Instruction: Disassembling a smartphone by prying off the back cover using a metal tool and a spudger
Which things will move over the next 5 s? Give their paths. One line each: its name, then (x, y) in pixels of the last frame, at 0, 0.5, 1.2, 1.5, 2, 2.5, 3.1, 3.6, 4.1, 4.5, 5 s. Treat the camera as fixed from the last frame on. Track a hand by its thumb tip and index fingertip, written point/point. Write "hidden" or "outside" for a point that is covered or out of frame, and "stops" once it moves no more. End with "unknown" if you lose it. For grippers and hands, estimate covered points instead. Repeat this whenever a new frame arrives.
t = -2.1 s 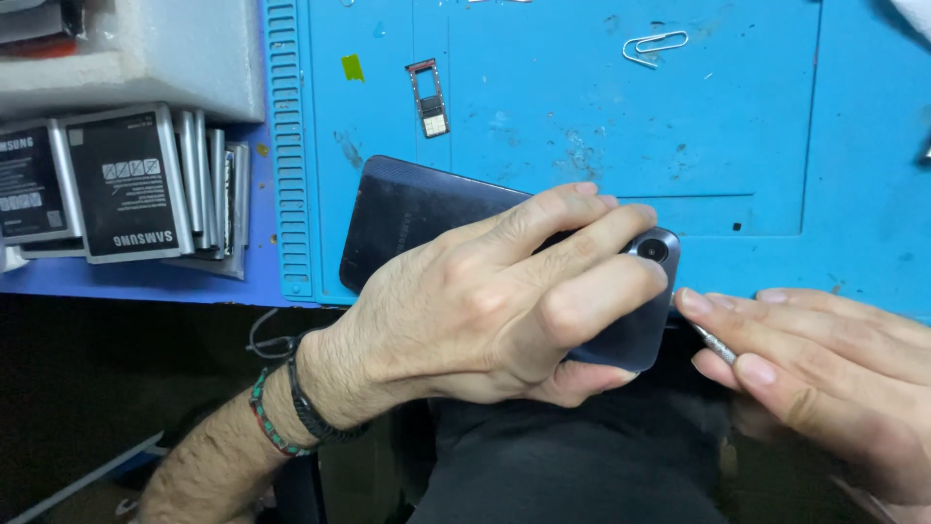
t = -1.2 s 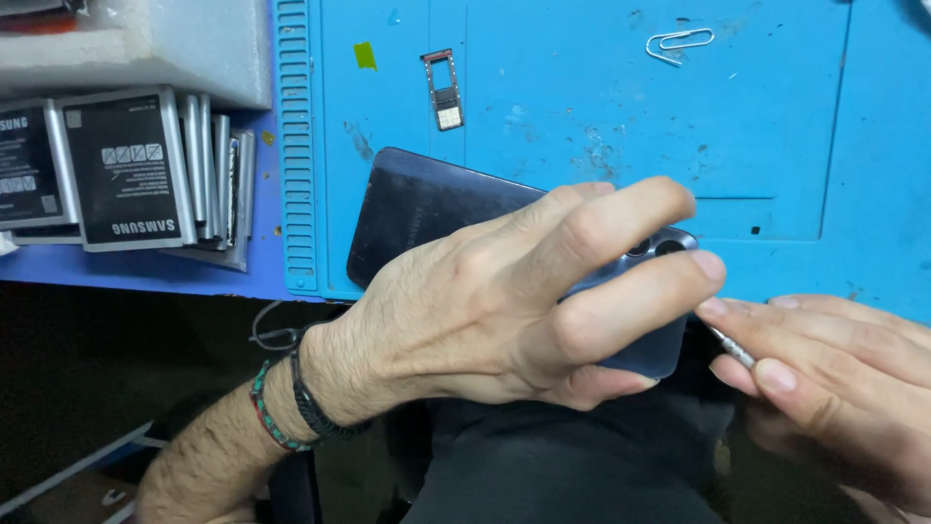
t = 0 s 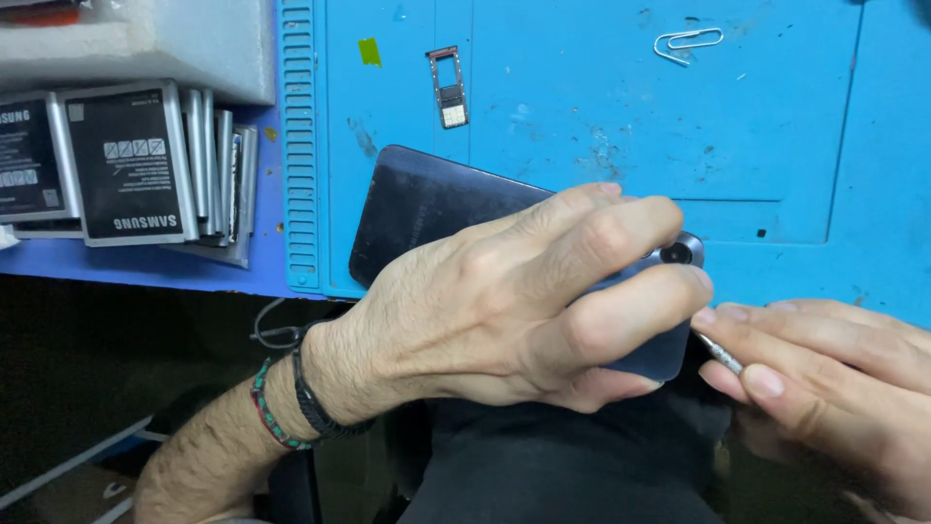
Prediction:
metal spudger with flat blade: (749, 376) (716, 372) (720, 373) (714, 362) (732, 363) (736, 370) (743, 371) (731, 366) (729, 361) (762, 360) (777, 353)
left hand: (649, 396)/(696, 275) (658, 400)/(709, 274) (650, 395)/(707, 269) (666, 392)/(706, 271) (651, 385)/(662, 181) (648, 383)/(631, 191) (663, 365)/(627, 190) (656, 375)/(627, 187) (662, 374)/(626, 187) (643, 373)/(621, 193) (650, 371)/(625, 191)
right hand: (748, 402)/(710, 322) (730, 432)/(716, 368) (721, 409)/(723, 373) (730, 409)/(714, 348) (737, 416)/(727, 346) (750, 430)/(729, 351) (735, 428)/(743, 355) (732, 417)/(728, 348) (716, 403)/(729, 348) (736, 388)/(761, 346) (747, 378)/(761, 328)

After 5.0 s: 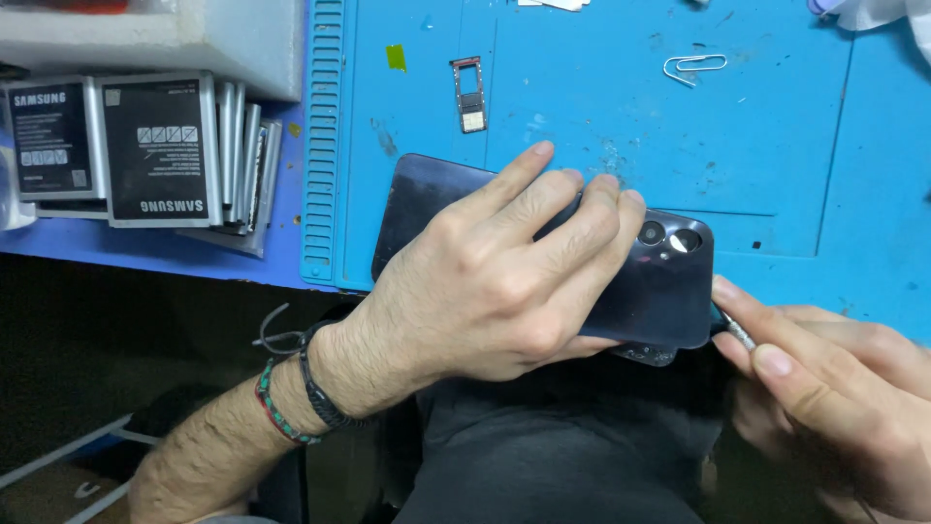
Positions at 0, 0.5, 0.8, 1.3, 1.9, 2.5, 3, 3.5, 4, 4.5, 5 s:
dark blue Samsung smartphone: (545, 253) (545, 252) (544, 254) (546, 261) (544, 264) (551, 277) (541, 264) stops
metal spudger with flat blade: (761, 358) (767, 370) (753, 370) (790, 380) (793, 356) (794, 349) (831, 378) (801, 369) (870, 367) (790, 396) (787, 374)
left hand: (647, 362)/(627, 200) (658, 340)/(627, 197) (647, 363)/(629, 200) (633, 387)/(635, 202) (641, 387)/(641, 204) (645, 407)/(651, 212) (650, 378)/(632, 211) (652, 365)/(633, 214) (633, 370)/(636, 219) (646, 369)/(635, 219) (636, 344)/(637, 217)
right hand: (733, 382)/(747, 333) (737, 399)/(755, 344) (726, 408)/(742, 344) (753, 406)/(783, 364) (755, 378)/(783, 338) (757, 311)/(790, 307) (796, 411)/(841, 362) (763, 388)/(794, 341) (828, 341)/(818, 300) (763, 424)/(785, 375) (749, 414)/(775, 353)

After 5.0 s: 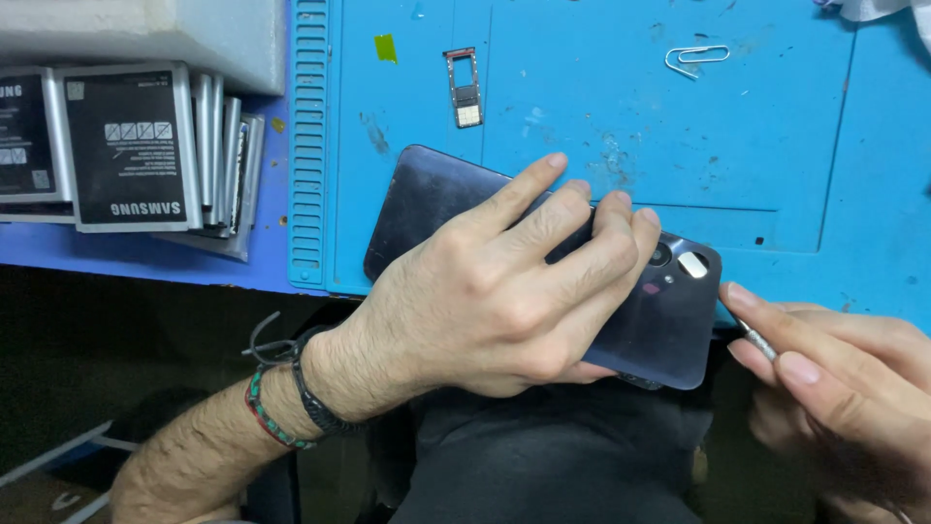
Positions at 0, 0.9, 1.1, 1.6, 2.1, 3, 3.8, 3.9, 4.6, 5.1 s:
dark blue Samsung smartphone: (544, 266) (538, 273) (540, 274) (547, 285) (657, 336) (592, 265) (584, 252) (584, 250) stops
metal spudger with flat blade: (788, 370) (857, 366) (841, 371) (840, 377) (924, 449) (819, 453) (784, 465) (769, 469) (767, 446) (767, 440)
left hand: (643, 347)/(640, 214) (627, 403)/(637, 219) (632, 403)/(641, 228) (654, 417)/(668, 323) (717, 469)/(746, 455) (617, 428)/(649, 328) (691, 425)/(668, 307) (692, 430)/(668, 309) (700, 436)/(662, 294) (706, 429)/(658, 301)
right hand: (749, 409)/(778, 350) (811, 345)/(793, 314) (802, 362)/(820, 335) (802, 428)/(821, 364) (899, 455)/(877, 389) (813, 475)/(802, 432) (750, 474)/(785, 466) (735, 469)/(756, 461) (737, 463)/(754, 430) (739, 449)/(743, 412)

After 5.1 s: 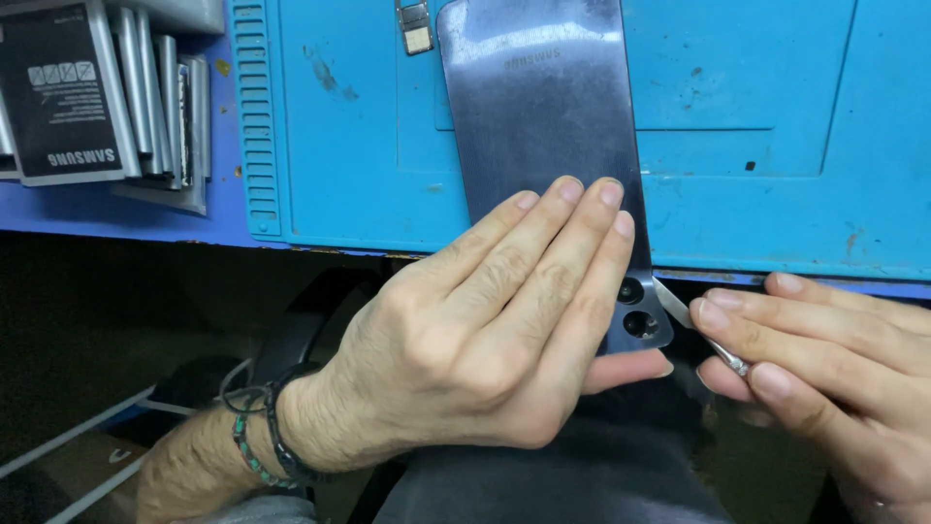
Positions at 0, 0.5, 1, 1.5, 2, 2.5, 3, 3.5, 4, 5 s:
dark blue Samsung smartphone: (550, 170) (550, 174) (551, 177) (553, 175) (552, 166) (559, 157) (556, 164) (557, 173) (567, 177) (584, 185)
metal spudger with flat blade: (762, 383) (721, 360) (720, 352) (796, 333) (791, 355) (753, 309) (748, 313) (715, 271) (718, 263) (750, 283)
left hand: (678, 365)/(625, 223) (683, 367)/(623, 226) (670, 384)/(624, 232) (683, 383)/(623, 227) (682, 363)/(623, 215) (660, 331)/(624, 218) (653, 313)/(620, 215) (662, 428)/(629, 255) (620, 291)/(615, 58) (539, 173)/(599, 62)
right hand: (733, 395)/(733, 353) (748, 420)/(709, 349) (739, 402)/(705, 347) (760, 340)/(786, 316) (745, 361)/(776, 344) (727, 330)/(741, 296) (708, 329)/(729, 296) (691, 306)/(692, 247) (686, 291)/(689, 238) (722, 320)/(717, 250)

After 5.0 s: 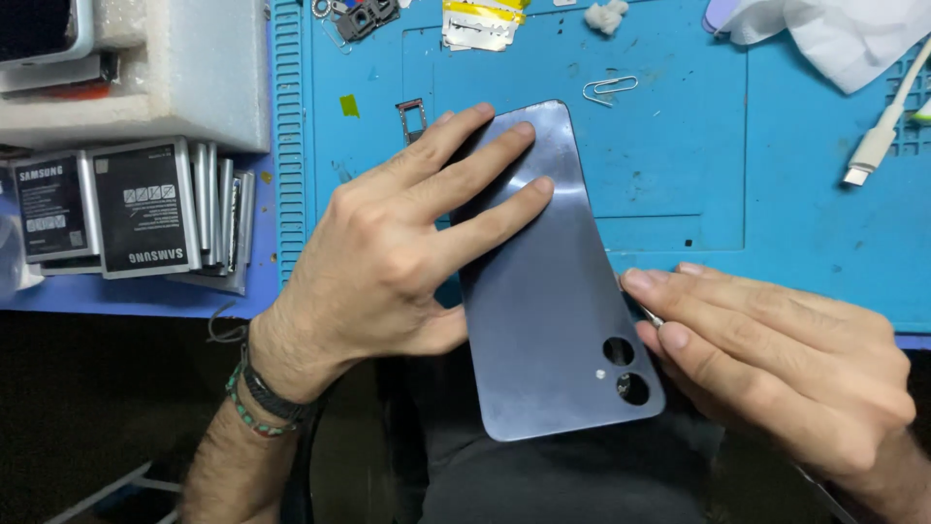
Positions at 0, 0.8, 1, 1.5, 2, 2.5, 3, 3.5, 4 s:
dark blue Samsung smartphone: (544, 266) (496, 292) (493, 306) (489, 314) (486, 321) (477, 326) (477, 323) (481, 325) (472, 332)
metal spudger with flat blade: (675, 338) (666, 344) (654, 331) (639, 320) (656, 321) (711, 333) (681, 293) (650, 312) (636, 303)
left hand: (510, 257)/(545, 182) (506, 256)/(563, 213) (513, 278)/(567, 234) (501, 246)/(557, 204) (499, 245)/(556, 214) (493, 244)/(552, 211) (495, 245)/(554, 211) (499, 254)/(546, 209) (494, 241)/(553, 196)
right hand: (661, 368)/(646, 313) (645, 356)/(635, 325) (638, 342)/(630, 312) (616, 319)/(635, 317) (627, 315)/(646, 311) (667, 321)/(688, 300) (642, 272)/(658, 274) (615, 294)/(632, 289) (606, 293)/(618, 276)

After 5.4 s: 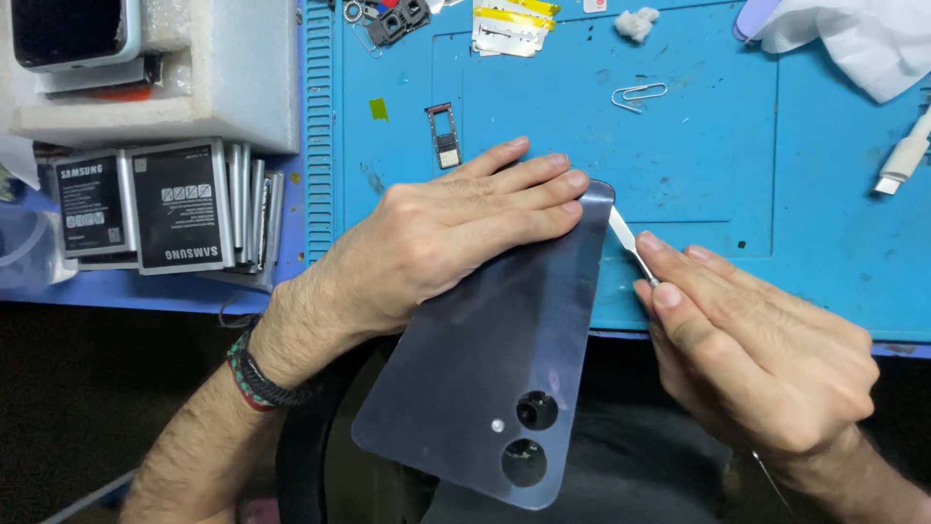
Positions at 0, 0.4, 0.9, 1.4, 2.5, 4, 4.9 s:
dark blue Samsung smartphone: (502, 329) (485, 324) (489, 334) (489, 336) (478, 328) (554, 219) (531, 222)
metal spudger with flat blade: (671, 309) (694, 328) (671, 312) (690, 328) (689, 335) (769, 351) (744, 358)
left hand: (524, 247)/(577, 212) (535, 259)/(579, 210) (529, 256)/(573, 217) (530, 269)/(572, 222) (536, 267)/(575, 222) (581, 326)/(582, 161) (658, 277)/(674, 156)
right hand: (658, 292)/(660, 286) (664, 304)/(678, 297) (639, 291)/(655, 290) (661, 307)/(668, 303) (650, 297)/(661, 302) (728, 302)/(767, 320) (702, 336)/(725, 331)

